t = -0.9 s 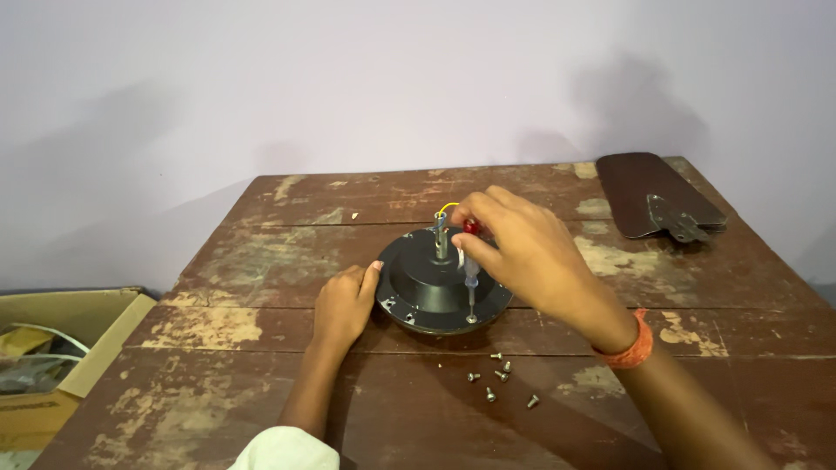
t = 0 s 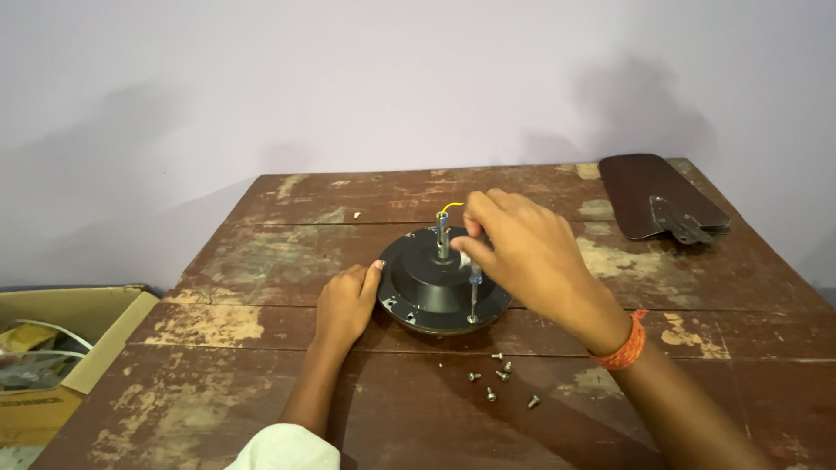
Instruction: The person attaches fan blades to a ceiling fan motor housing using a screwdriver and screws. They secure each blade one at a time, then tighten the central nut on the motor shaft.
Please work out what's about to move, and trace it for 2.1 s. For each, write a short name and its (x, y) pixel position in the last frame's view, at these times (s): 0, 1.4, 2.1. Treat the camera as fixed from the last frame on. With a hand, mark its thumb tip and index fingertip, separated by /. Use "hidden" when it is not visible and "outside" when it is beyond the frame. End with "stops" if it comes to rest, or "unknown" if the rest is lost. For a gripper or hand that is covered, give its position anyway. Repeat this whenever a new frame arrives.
right hand: (457, 242)/(484, 231) (445, 257)/(463, 219) (466, 244)/(464, 218)

